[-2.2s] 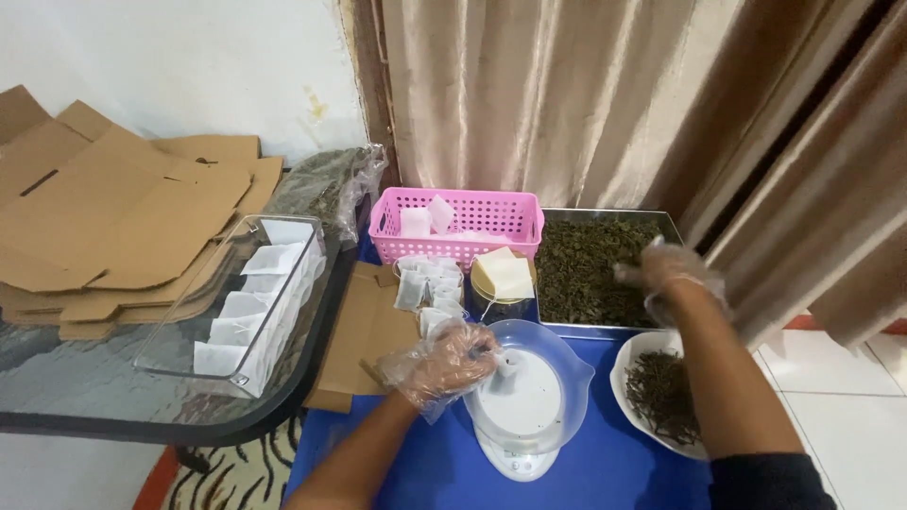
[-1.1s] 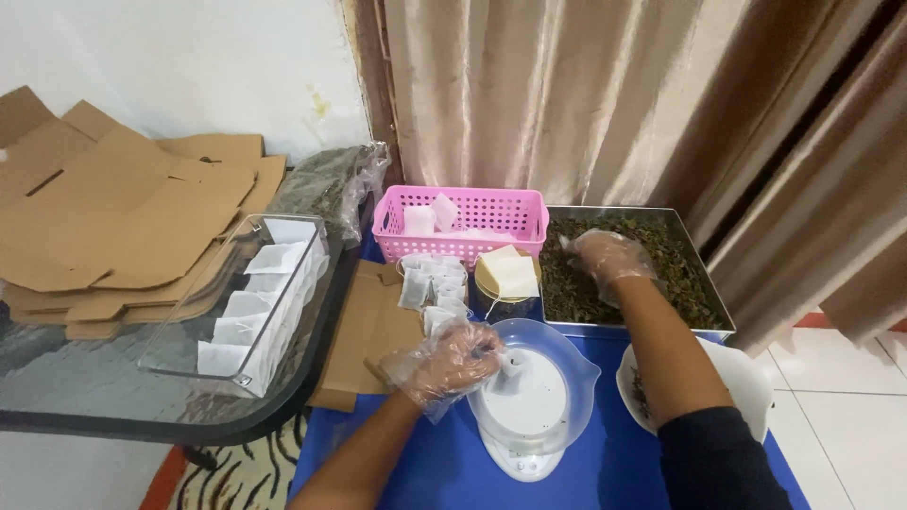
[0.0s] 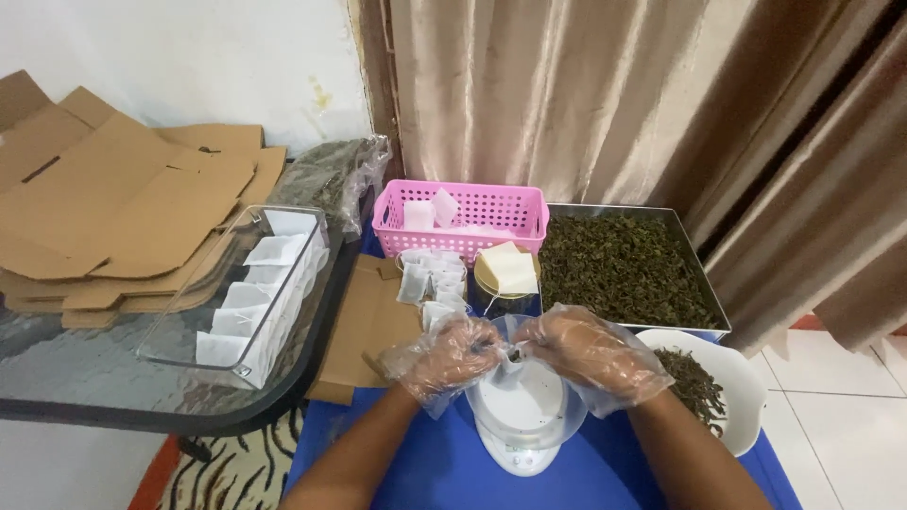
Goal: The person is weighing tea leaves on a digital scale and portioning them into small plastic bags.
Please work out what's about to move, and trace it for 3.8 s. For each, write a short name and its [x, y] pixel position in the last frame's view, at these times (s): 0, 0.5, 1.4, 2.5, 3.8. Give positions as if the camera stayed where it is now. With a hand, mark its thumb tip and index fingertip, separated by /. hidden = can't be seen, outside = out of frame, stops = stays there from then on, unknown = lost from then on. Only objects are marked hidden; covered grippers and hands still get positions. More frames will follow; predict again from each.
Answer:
filled white tea bag: [512, 361] [510, 359] [511, 356] [512, 365] [523, 388]
left hand: [498, 357]/[500, 354] [498, 356]/[501, 352] [498, 352]/[500, 353] [495, 353]/[496, 351] [495, 331]/[500, 321]
right hand: [523, 342]/[516, 337] [512, 355]/[508, 353] [523, 347]/[515, 344] [520, 346]/[521, 345] [537, 341]/[554, 349]

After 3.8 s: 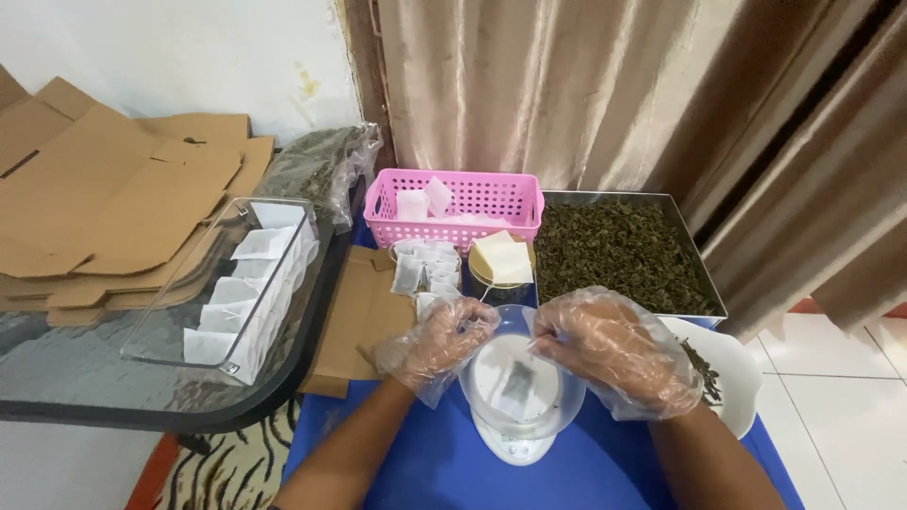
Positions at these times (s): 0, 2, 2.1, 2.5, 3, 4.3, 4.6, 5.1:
filled white tea bag: [517, 382] [485, 302] [443, 280] [402, 278] [412, 281] stops
empty white drawstring tea bag: [497, 251] [497, 251] [497, 251] [497, 251] [497, 251] [491, 252] [491, 253] [510, 297]
left hand: [489, 325]/[494, 314] [402, 340]/[426, 304] [448, 282]/[448, 277] [380, 272]/[387, 270] [412, 277]/[384, 280] [489, 327]/[493, 315] [470, 299]/[475, 303] [472, 307]/[470, 289]
right hand: [531, 335]/[548, 342] [540, 379]/[513, 286] [520, 327]/[511, 280] [532, 296]/[529, 287] [527, 299]/[523, 295] [513, 262]/[517, 265] [517, 269]/[521, 269] [531, 304]/[531, 306]

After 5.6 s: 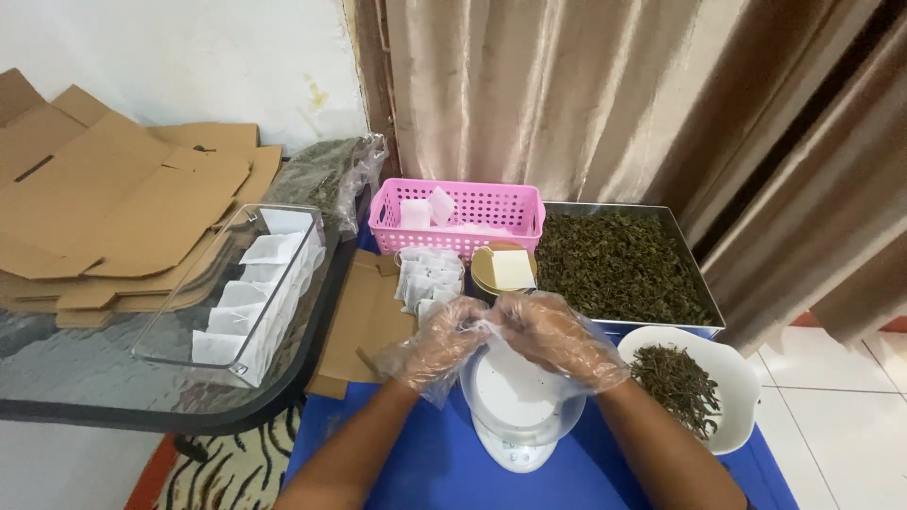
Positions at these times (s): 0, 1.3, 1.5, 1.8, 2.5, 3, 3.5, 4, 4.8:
empty white drawstring tea bag: [490, 327] [500, 325] [499, 333] [498, 338] [496, 319] [497, 336] stops
left hand: [490, 327]/[490, 312] [489, 327]/[486, 316] [489, 328]/[487, 323] [487, 329]/[487, 323] [495, 333]/[488, 298] [492, 333]/[491, 322] [493, 337]/[490, 337] [494, 334]/[490, 335] [496, 338]/[493, 330]
right hand: [504, 335]/[497, 325] [514, 321]/[506, 318] [512, 317]/[514, 325] [512, 321]/[503, 326] [524, 334]/[514, 338] [509, 340]/[501, 342] [508, 338]/[503, 337] [519, 350]/[508, 341] [560, 310]/[539, 306]

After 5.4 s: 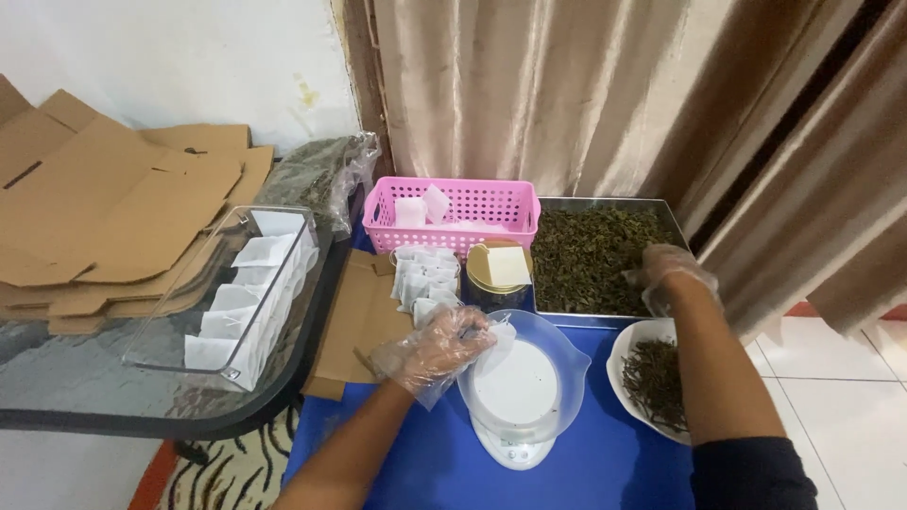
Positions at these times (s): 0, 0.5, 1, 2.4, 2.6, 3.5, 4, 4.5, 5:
right hand: [638, 279]/[647, 279] [584, 253]/[591, 255] [622, 240]/[620, 236] [530, 357]/[518, 354] [554, 317]/[545, 313] [555, 302]/[542, 295] [603, 262]/[601, 263] [569, 280]/[576, 280] [554, 295]/[555, 296]

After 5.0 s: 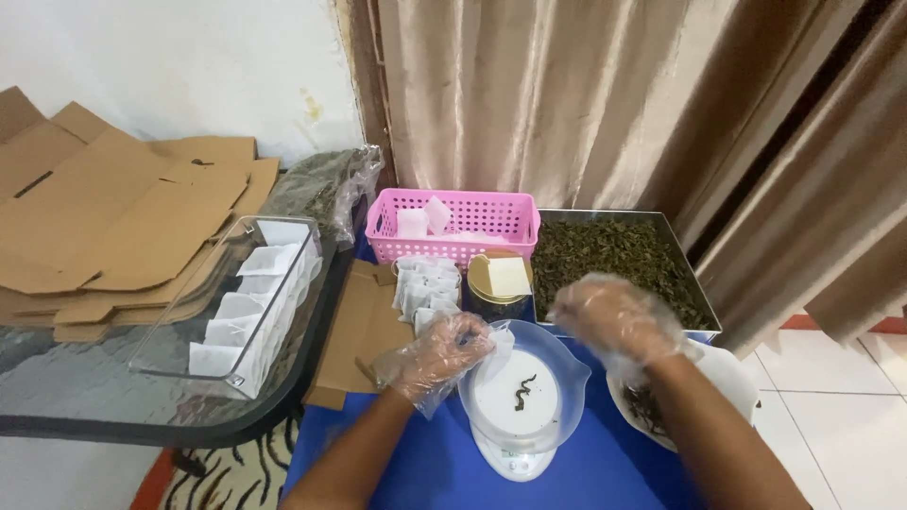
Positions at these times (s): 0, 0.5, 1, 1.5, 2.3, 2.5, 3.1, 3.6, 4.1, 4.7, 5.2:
pinch of dried tea leaves: [553, 316] [516, 365] stops
pinch of dried tea leaves: hidden hidden hidden hidden hidden hidden hidden hidden hidden [616, 252] [558, 306]
right hand: [553, 304]/[553, 306] [569, 259]/[575, 262] [595, 248]/[597, 246] [566, 264]/[562, 256] [662, 337]/[665, 353] [684, 351]/[663, 343] [627, 278]/[619, 275] [668, 318]/[674, 329] [635, 278]/[638, 280] [615, 255]/[613, 253] [571, 291]/[560, 296]

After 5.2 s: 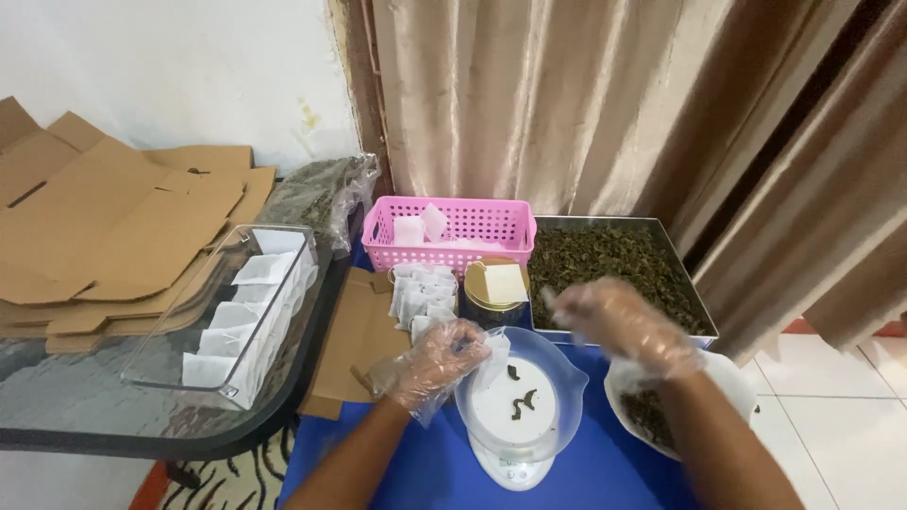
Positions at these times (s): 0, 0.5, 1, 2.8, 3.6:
pinch of dried tea leaves: [554, 312] [521, 385] [518, 388] [518, 388] hidden
right hand: [567, 298]/[557, 302] [528, 374]/[526, 379] [523, 366]/[524, 401] [579, 359]/[544, 325] [507, 382]/[503, 389]

